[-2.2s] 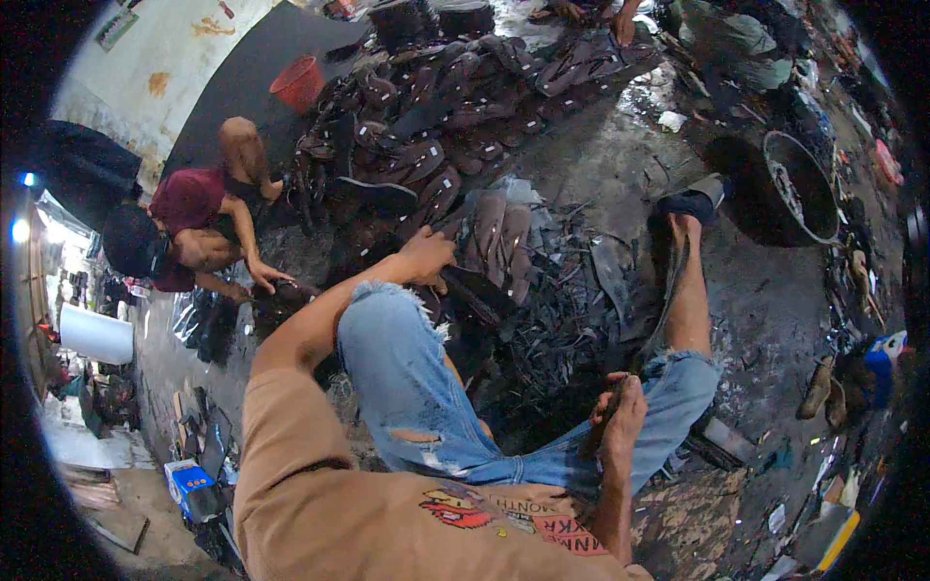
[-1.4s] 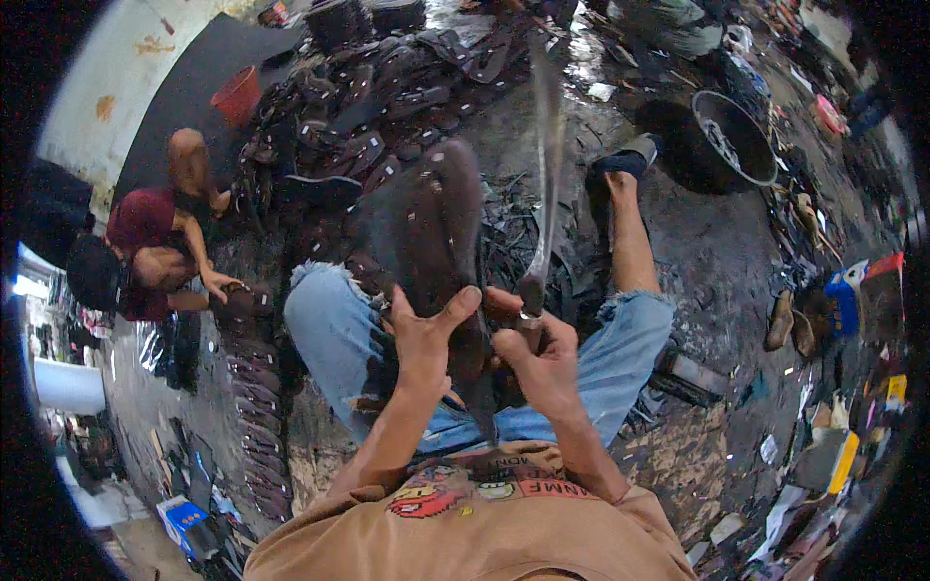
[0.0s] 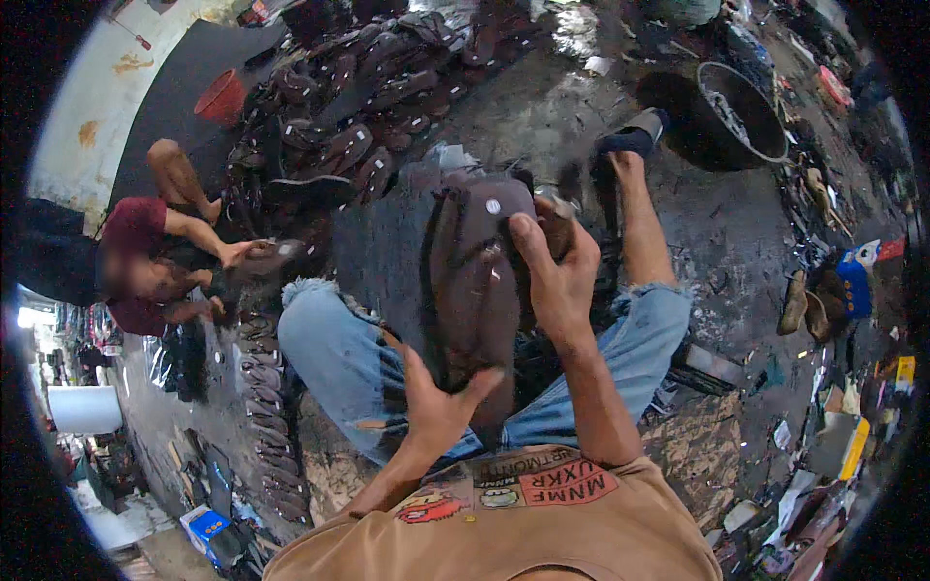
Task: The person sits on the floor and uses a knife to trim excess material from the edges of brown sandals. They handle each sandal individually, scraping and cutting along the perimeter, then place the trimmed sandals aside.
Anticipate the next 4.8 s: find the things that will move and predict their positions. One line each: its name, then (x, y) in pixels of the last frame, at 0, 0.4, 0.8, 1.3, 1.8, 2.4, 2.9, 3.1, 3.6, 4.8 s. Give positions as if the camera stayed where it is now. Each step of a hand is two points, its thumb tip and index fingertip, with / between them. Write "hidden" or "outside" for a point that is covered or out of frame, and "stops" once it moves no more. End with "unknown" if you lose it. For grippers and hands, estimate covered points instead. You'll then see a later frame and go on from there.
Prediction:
long knife: (552, 206) (627, 184) (478, 345) (569, 219) (486, 436) (510, 265) (637, 201) (601, 222) (527, 339) (411, 198)
brown sandal with round sticker: (477, 298) (463, 343) (421, 379) (405, 332) (422, 478) (451, 457) (404, 273) (419, 251) (408, 287) (462, 380)
left hand: (466, 365)/(414, 319) (423, 362)/(433, 335) (394, 370)/(397, 348) (385, 377)/(385, 369) (418, 474)/(387, 473) (453, 470)/(451, 401) (422, 311)/(435, 272) (470, 311)/(446, 271) (417, 289)/(424, 269) (468, 432)/(465, 392)
right hand: (536, 205)/(522, 207) (480, 290)/(499, 253) (531, 429)/(532, 417) (573, 249)/(550, 265) (577, 487)/(569, 467) (505, 364)/(497, 360) (532, 325)/(547, 313) (537, 327)/(551, 317) (571, 430)/(567, 423) (435, 227)/(435, 231)

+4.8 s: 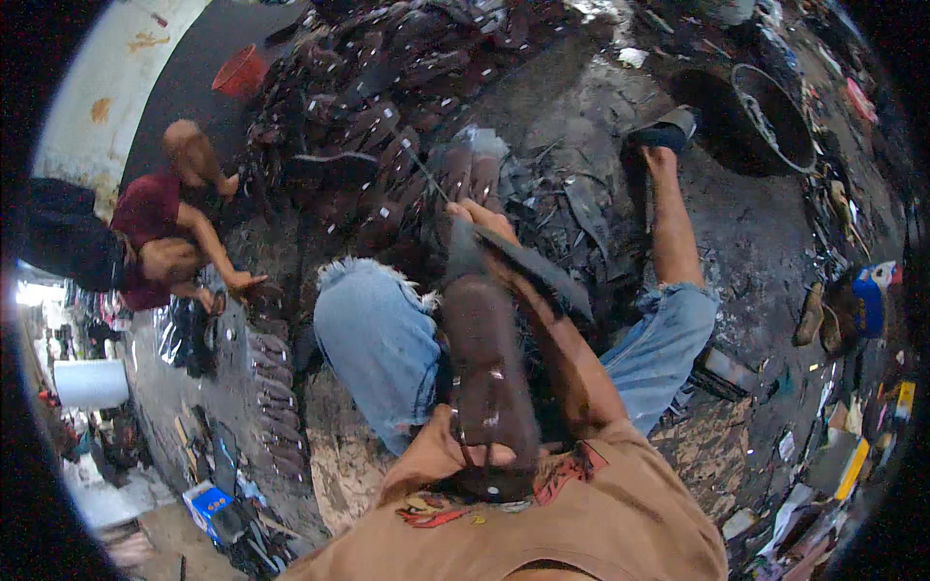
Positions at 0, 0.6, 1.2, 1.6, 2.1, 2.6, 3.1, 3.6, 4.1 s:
long knife: (440, 189) (523, 201) (508, 415) (499, 399) (625, 394) (517, 305) (669, 333) (741, 370) (732, 383)
brown sandal with round sticker: (487, 381) (474, 375) (419, 442) (457, 466) (433, 263) (451, 293) (298, 58) (355, 85) (355, 85)
left hand: (492, 436)/(490, 394) (452, 319)/(455, 301) (432, 391)/(446, 389) (507, 459)/(498, 428) (455, 306)/(468, 277) (490, 364)/(495, 330) (277, 130)/(301, 120) (403, 298)/(395, 269) (433, 285)/(428, 250)
right hand: (465, 221)/(464, 224) (501, 328)/(503, 303) (569, 462)/(572, 454) (531, 398)/(543, 391) (628, 400)/(613, 385) (569, 392)/(568, 387) (679, 343)/(667, 341) (728, 400)/(726, 397) (707, 417)/(704, 421)

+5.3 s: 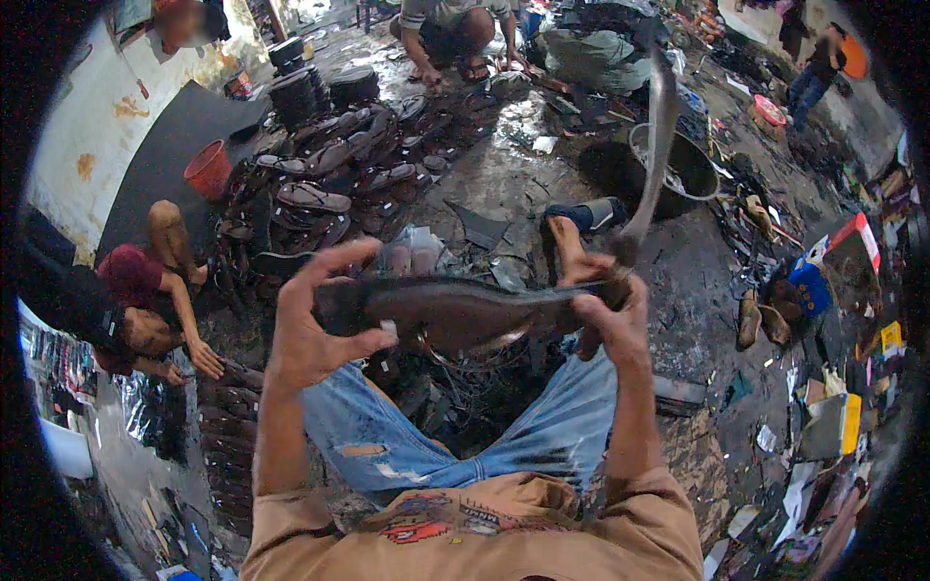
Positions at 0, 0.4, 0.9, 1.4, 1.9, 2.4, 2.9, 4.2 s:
long knife: (648, 196) (568, 297) (545, 306) (499, 398) (372, 285) (499, 228) (446, 421) (481, 467)
brown sandal with white label: (458, 312) (422, 312) (393, 300) (403, 314) (388, 320) (443, 337) (422, 445) (415, 502)
left hand: (380, 320)/(352, 243) (444, 336)/(430, 305) (396, 324)/(402, 304) (376, 320)/(390, 325) (362, 324)/(388, 333) (437, 367)/(410, 333) (355, 362)/(377, 359) (423, 474)/(414, 453)
right hand: (581, 293)/(584, 269) (505, 371)/(498, 371) (535, 383)/(524, 373) (496, 405)/(494, 407) (431, 325)/(449, 318) (460, 290)/(456, 293) (515, 468)/(509, 461) (559, 504)/(556, 479)

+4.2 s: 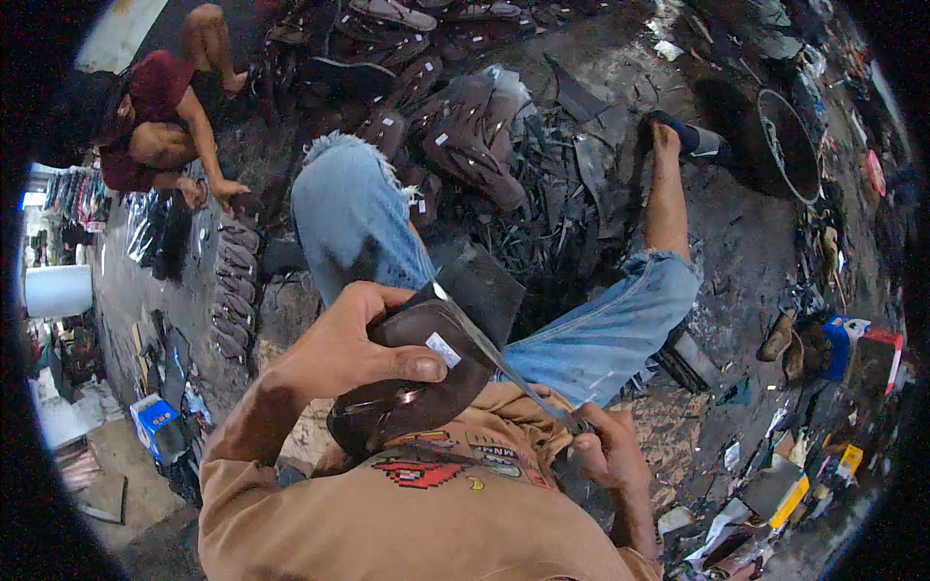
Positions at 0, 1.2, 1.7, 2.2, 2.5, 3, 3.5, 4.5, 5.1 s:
long knife: (501, 363) (521, 306) (476, 176) (453, 203) (519, 64) (551, 305) (440, 251) (531, 273) (441, 216)
brown sandal with white label: (414, 381) (450, 217) (462, 251) (423, 241) (427, 251) (402, 320) (397, 326) (447, 159) (423, 188)
left hand: (451, 371)/(443, 333) (458, 270)/(465, 236) (471, 328)/(462, 285) (419, 326)/(422, 286) (446, 336)/(417, 283) (410, 224)/(439, 234) (414, 258)/(413, 246) (468, 182)/(474, 159) (454, 266)/(449, 231)
right hand: (567, 440)/(573, 408) (553, 413)/(554, 396) (529, 274)/(530, 277) (497, 285)/(501, 288) (512, 132)/(495, 144) (549, 313)/(540, 301) (528, 318)/(538, 306) (555, 340)/(557, 333) (521, 298)/(527, 295)

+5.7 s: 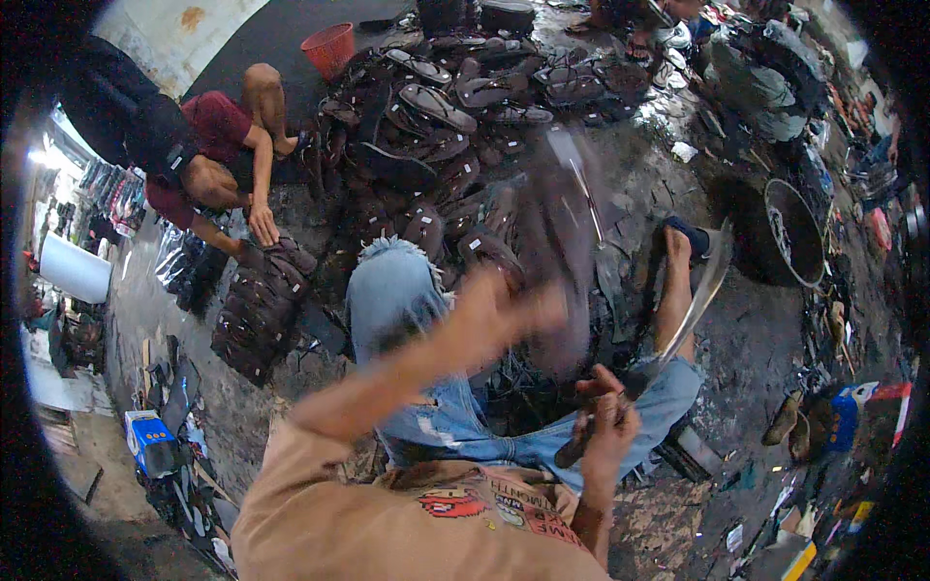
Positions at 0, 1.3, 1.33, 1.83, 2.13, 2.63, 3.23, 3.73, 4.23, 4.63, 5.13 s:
long knife: (677, 331) (664, 375) (658, 376) (566, 416) (512, 373) (620, 261) (563, 374) (498, 327) (487, 339) (467, 267) (568, 159)
brown sandal with white label: hidden (505, 336) (503, 339) (449, 401) (449, 396) (447, 268) (504, 269) (473, 314) (466, 293) (464, 295) (471, 318)
left hand: (547, 300)/(528, 271) (470, 245)/(484, 240) (476, 239)/(490, 240) (462, 303)/(478, 322) (470, 313)/(472, 318) (395, 262)/(402, 255) (520, 275)/(533, 262) (500, 377)/(504, 347) (465, 324)/(465, 324) (469, 322)/(471, 327) (471, 387)/(460, 358)
right hand: (602, 390)/(597, 383) (536, 426)/(554, 406) (533, 436)/(548, 415) (565, 423)/(558, 408) (547, 450)/(552, 440) (617, 274)/(595, 285) (568, 455)/(566, 448) (552, 404)/(557, 401) (531, 430)/(530, 424) (506, 337)/(522, 337) (565, 219)/(561, 229)

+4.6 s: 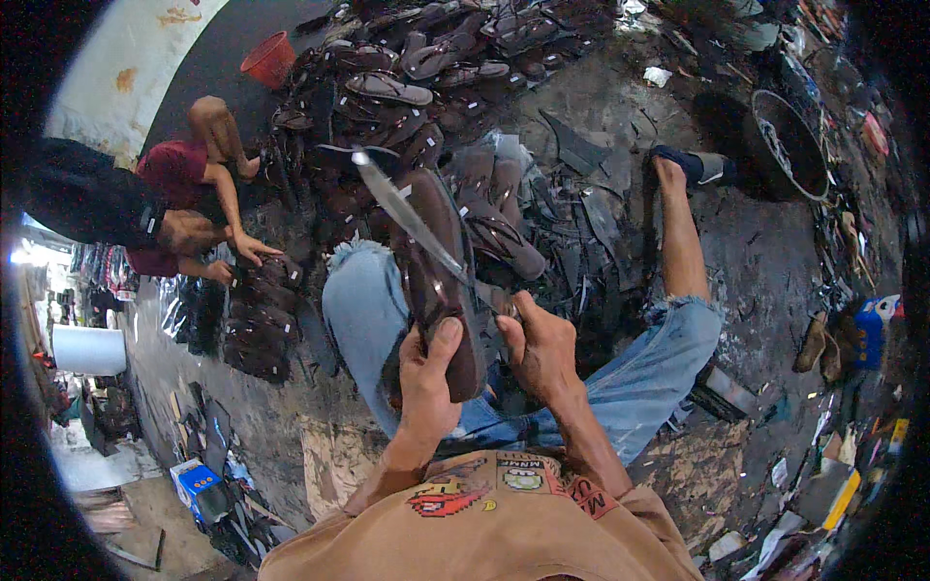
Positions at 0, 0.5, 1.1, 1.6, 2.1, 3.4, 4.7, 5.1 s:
long knife: (439, 250) (522, 109) (519, 365) (495, 389) (490, 388) (441, 409) (477, 314) (697, 362)
brown sandal with white label: (436, 283) (454, 303) (444, 403) (437, 399) (441, 400) (452, 474) (453, 321) (328, 9)
left hand: (447, 312)/(453, 315) (468, 377)/(454, 346) (397, 299)/(429, 301) (390, 309)/(418, 311) (399, 312)/(417, 311) (495, 478)/(498, 444) (484, 400)/(473, 355) (346, 86)/(358, 91)
right hand: (496, 316)/(515, 311) (533, 175)/(534, 185) (565, 432)/(556, 424) (549, 470)/(553, 462) (543, 459)/(550, 439) (533, 460)/(529, 432) (546, 397)/(549, 399) (715, 355)/(687, 358)

